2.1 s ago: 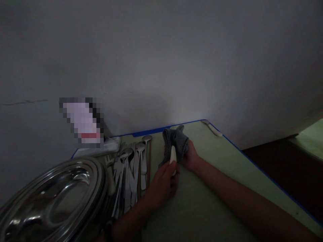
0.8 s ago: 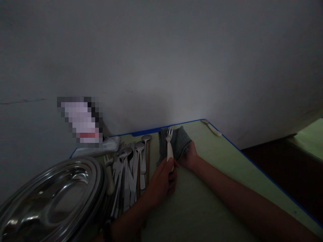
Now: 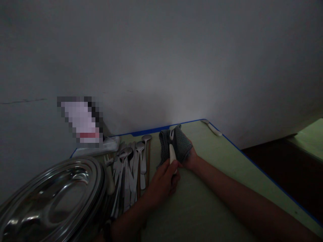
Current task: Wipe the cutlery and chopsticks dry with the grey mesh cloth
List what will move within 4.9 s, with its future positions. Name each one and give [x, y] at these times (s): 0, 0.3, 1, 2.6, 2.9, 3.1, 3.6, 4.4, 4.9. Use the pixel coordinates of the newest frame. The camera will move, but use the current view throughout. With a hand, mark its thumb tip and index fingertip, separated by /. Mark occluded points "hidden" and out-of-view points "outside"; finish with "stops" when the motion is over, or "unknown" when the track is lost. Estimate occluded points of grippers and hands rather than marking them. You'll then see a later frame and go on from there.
grey mesh cloth: [178, 143] [178, 142] [169, 143] [177, 142] [177, 143] [177, 144] [174, 146] [169, 149] [173, 154]
small white-handled fork: [172, 149] [172, 150] [173, 155] [172, 150] [171, 148] [170, 146] [167, 144] [167, 152] [174, 153]
left hand: [176, 161]/[180, 169] [177, 161]/[180, 170] [178, 162]/[179, 171] [174, 161]/[175, 174] unknown
right hand: [177, 134]/[174, 135] [178, 134]/[172, 134] [170, 137]/[167, 141] [175, 133]/[167, 137] unknown

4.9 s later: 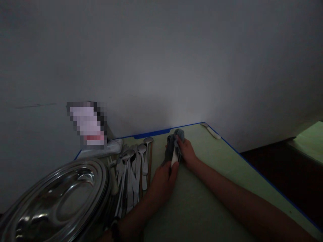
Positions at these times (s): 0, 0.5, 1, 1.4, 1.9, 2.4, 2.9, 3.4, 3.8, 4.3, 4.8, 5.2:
grey mesh cloth: [174, 156] [177, 160] [177, 157] [177, 156] [177, 156] [177, 156] [177, 156] [179, 158] [170, 161] stops
small white-handled fork: [175, 155] [165, 142] [193, 123] [201, 133] [204, 128] [208, 129] [207, 128] [209, 133] stops
left hand: [178, 163]/[178, 174] [168, 156]/[172, 168] [180, 167]/[183, 175] [181, 175]/[186, 169] [181, 175]/[184, 167] [182, 174]/[185, 166] [183, 173]/[185, 166] [178, 168]/[179, 155] [157, 175]/[151, 161] [158, 175]/[149, 159] [162, 189]/[147, 167] [153, 184]/[144, 165]

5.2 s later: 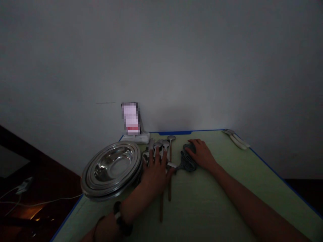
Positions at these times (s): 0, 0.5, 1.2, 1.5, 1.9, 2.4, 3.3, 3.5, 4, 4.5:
grey mesh cloth: [188, 158] [188, 158] [187, 157] [187, 157] [187, 156] [191, 154] [193, 150] stops
small white-handled fork: hidden hidden hidden hidden hidden [177, 143] [184, 152] stops
steel spoon: [169, 164] [172, 176] [167, 170] [167, 172] [173, 168] [174, 175] [177, 191] [177, 191] [183, 202] [163, 181]
left hand: [173, 168]/[167, 152] [177, 177]/[171, 156] [154, 178]/[165, 163] [158, 177]/[164, 165] [165, 180]/[173, 167] [187, 161]/[195, 152] [183, 167]/[184, 167] [184, 160]/[182, 160] [188, 212]/[188, 204] [179, 196]/[181, 194]
right hand: [187, 147]/[188, 141] [187, 147]/[189, 140] [186, 146]/[188, 140] [186, 147]/[188, 140] [186, 147]/[187, 140] [190, 145]/[195, 135] [196, 141]/[197, 134] stops

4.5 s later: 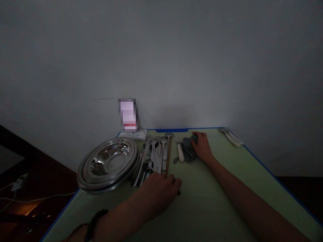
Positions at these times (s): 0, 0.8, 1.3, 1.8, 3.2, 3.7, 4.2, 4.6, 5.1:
grey mesh cloth: [189, 149] [188, 150] [188, 149] [188, 147] [188, 137] [186, 138] [183, 140] [183, 140] [188, 137]
steel spoon: [157, 175] [156, 158] hidden hidden hidden hidden hidden hidden hidden
left hand: [172, 189]/[175, 187] [152, 166]/[159, 156] [177, 152]/[173, 150] unknown
right hand: [193, 140]/[192, 133] [192, 140]/[192, 133] [192, 138]/[194, 132] [185, 138]/[188, 140] [191, 132]/[185, 135] unknown

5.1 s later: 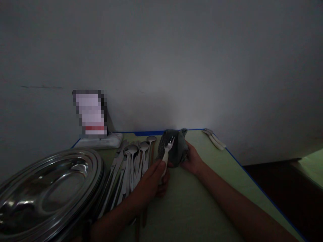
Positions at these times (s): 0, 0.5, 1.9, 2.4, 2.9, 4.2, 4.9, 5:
grey mesh cloth: [175, 147] [172, 152] [182, 153] [182, 153] [182, 153] [172, 154] stops
small white-handled fork: [166, 156] [170, 162] [174, 154] [173, 154] [173, 154] [167, 163] stops
left hand: [166, 161]/[170, 168] [170, 170]/[175, 171] [172, 168]/[174, 172] [170, 164]/[174, 170] [173, 167]/[174, 167] [174, 169]/[173, 172] [174, 170]/[175, 174] [174, 169]/[174, 175]
right hand: [177, 139]/[173, 141] [177, 146]/[175, 149] [181, 140]/[182, 143] [184, 135]/[173, 140] [184, 135]/[169, 138] [170, 145]/[169, 146] [173, 140]/[171, 147] [171, 145]/[170, 144]

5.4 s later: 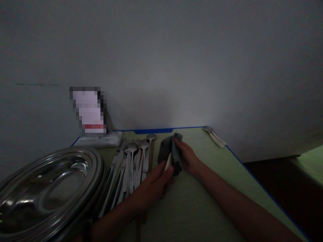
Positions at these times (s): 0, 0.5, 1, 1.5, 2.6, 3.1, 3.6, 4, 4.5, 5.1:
grey mesh cloth: [171, 151] [175, 150] [179, 151] [181, 150] stops
small white-handled fork: [169, 161] [172, 157] [176, 156] [176, 155] [178, 156] stops
left hand: [175, 168]/[175, 175] [176, 171]/[176, 179] [181, 180]/[179, 180] [175, 170]/[174, 175] [176, 171]/[175, 172] [178, 173]/[176, 174] [180, 175]/[176, 175] stops
right hand: [174, 138]/[171, 142] [175, 138]/[171, 145] [176, 137]/[174, 144] [178, 136]/[178, 143] [178, 136]/[176, 137] [178, 136]/[177, 140] [178, 136]/[176, 138] [178, 137]/[176, 139] stops

